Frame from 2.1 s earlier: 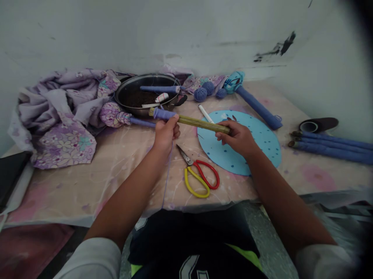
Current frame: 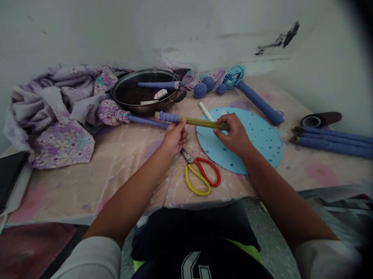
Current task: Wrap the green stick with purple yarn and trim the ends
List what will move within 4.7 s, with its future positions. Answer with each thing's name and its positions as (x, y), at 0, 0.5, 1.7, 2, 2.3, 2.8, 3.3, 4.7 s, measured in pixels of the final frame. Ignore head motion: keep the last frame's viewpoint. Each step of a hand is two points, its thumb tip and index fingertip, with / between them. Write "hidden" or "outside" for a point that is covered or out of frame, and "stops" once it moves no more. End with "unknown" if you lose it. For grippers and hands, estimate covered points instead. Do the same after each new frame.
green stick partly wrapped in purple yarn: (192, 122) (186, 115) (184, 122) (183, 123) (181, 125) (178, 127) (178, 126) (178, 123)
left hand: (188, 118)/(179, 127) (187, 117)/(184, 123) (188, 116)/(181, 130) (188, 116)/(182, 130) (189, 116)/(183, 129) (190, 120)/(184, 124) (192, 122)/(186, 121) (191, 117)/(185, 131)
right hand: (216, 128)/(218, 124) (216, 126)/(221, 121) (213, 125)/(218, 122) (211, 129)/(218, 123) (212, 123)/(216, 124) (209, 126)/(213, 123) (211, 120)/(210, 124) (204, 128)/(209, 125)

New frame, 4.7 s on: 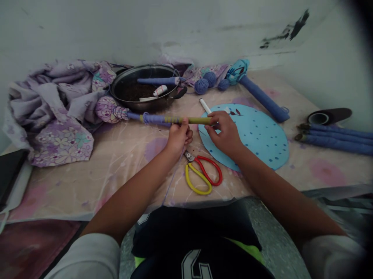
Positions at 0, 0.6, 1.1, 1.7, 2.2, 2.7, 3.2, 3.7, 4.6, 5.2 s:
green stick partly wrapped in purple yarn: (178, 120) (180, 118) (177, 123) (179, 120) (176, 120) (174, 123) (172, 124) (172, 124) (168, 126) (170, 126)
left hand: (191, 113)/(186, 128) (191, 114)/(186, 127) (193, 115)/(184, 129) (189, 114)/(186, 128) (192, 115)/(190, 125) (192, 115)/(188, 126) (193, 116)/(188, 127) (194, 117)/(192, 122) (196, 119)/(191, 123) (198, 119)/(190, 124)
right hand: (205, 125)/(211, 122) (207, 123)/(211, 121) (209, 122)/(213, 121) (205, 130)/(202, 124) (202, 125)/(203, 126) (206, 123)/(205, 122) (203, 127)/(207, 125) (202, 130)/(208, 125) (205, 128)/(207, 125) (208, 122)/(209, 122)

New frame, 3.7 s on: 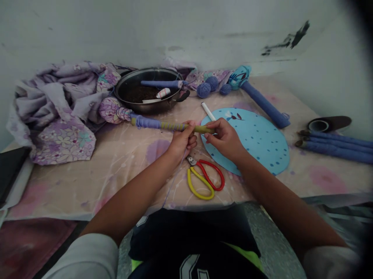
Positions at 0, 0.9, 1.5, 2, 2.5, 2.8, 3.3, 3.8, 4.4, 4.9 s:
green stick partly wrapped in purple yarn: (174, 126) (170, 129) (172, 129) (173, 129) (171, 128) (168, 130) (169, 131) (166, 133) (166, 128) (173, 130)
left hand: (197, 121)/(194, 126) (198, 122)/(192, 126) (200, 123)/(192, 128) (203, 126)/(194, 127) (201, 124)/(194, 126) (201, 123)/(194, 125) (203, 126)/(197, 127) (205, 128)/(199, 127) (205, 130)/(201, 128) (209, 132)/(204, 126)
right hand: (204, 134)/(209, 128) (206, 132)/(208, 129) (210, 125)/(211, 126) (213, 121)/(211, 127) (212, 123)/(208, 128) (207, 130)/(210, 128) (210, 128)/(211, 125) (209, 126)/(209, 125) (209, 126)/(207, 131) (218, 117)/(208, 132)

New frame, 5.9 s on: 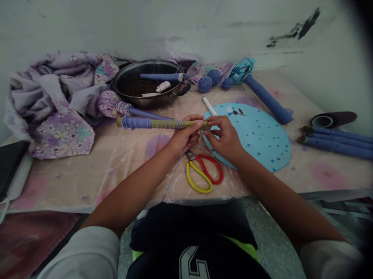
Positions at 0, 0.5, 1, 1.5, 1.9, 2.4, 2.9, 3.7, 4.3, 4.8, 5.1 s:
green stick partly wrapped in purple yarn: (165, 124) (169, 115) (174, 113) (171, 118) (170, 119) (170, 121) (170, 117) (171, 118) (168, 117) (170, 117) (192, 105)
left hand: (203, 122)/(202, 120) (200, 115)/(198, 125) (205, 117)/(197, 129) (199, 115)/(200, 126) (200, 116)/(199, 129) (200, 116)/(197, 131) (202, 116)/(199, 128) (203, 116)/(199, 128) (207, 120)/(202, 128) (207, 122)/(200, 129) (213, 126)/(209, 133)
right hand: (203, 134)/(209, 126) (202, 131)/(207, 129) (215, 119)/(213, 118) (203, 127)/(205, 126) (204, 130)/(205, 132) (202, 129)/(203, 128) (202, 128)/(204, 130) (204, 124)/(205, 122) (205, 123)/(203, 125) (205, 122)/(207, 125) (216, 118)/(214, 117)

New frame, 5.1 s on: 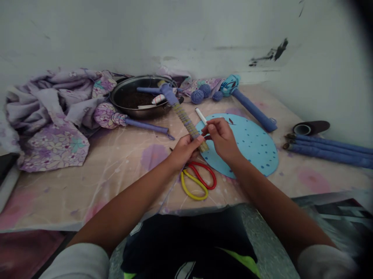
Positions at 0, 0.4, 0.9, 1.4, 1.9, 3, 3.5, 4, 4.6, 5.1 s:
green stick partly wrapped in purple yarn: (184, 117) (201, 118) (222, 118) (236, 114) (219, 119) (206, 116) (208, 114) (207, 114) (172, 119) (170, 122)
left hand: (204, 136)/(201, 142) (218, 159)/(214, 159) (218, 161)/(212, 160) (218, 152)/(214, 157) (222, 159)/(213, 158) (222, 154)/(214, 159) (219, 151)/(213, 153) (219, 154)/(211, 153) (206, 136)/(201, 139) (201, 132)/(194, 140)
right hand: (206, 128)/(205, 127) (221, 122)/(217, 109) (219, 132)/(213, 127) (225, 131)/(209, 123) (209, 131)/(215, 129) (213, 136)/(206, 130) (214, 130)/(206, 129) (209, 134)/(206, 129) (200, 144)/(198, 132) (201, 143)/(199, 137)

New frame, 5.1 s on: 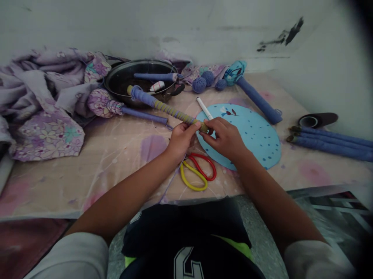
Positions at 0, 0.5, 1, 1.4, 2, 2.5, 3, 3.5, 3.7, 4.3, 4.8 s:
green stick partly wrapped in purple yarn: (170, 110) (172, 101) (160, 110) (162, 102) (171, 106) (174, 107) (185, 115) (189, 116) (184, 120) (182, 115) (180, 111)
left hand: (203, 121)/(195, 130) (198, 116)/(190, 124) (202, 123)/(191, 124) (193, 115)/(182, 116) (184, 104)/(171, 102) (184, 100)/(182, 108) (189, 111)/(181, 127) (192, 115)/(182, 126) (192, 114)/(183, 128) (189, 111)/(183, 125) (192, 112)/(185, 121)
right hand: (202, 134)/(200, 127) (198, 135)/(200, 125) (198, 135)/(200, 130) (201, 133)/(206, 130) (210, 129)/(212, 124) (210, 127)/(215, 120) (219, 116)/(218, 115) (217, 122)/(220, 118) (212, 126)/(216, 125) (213, 122)/(215, 121) (215, 122)/(215, 123)

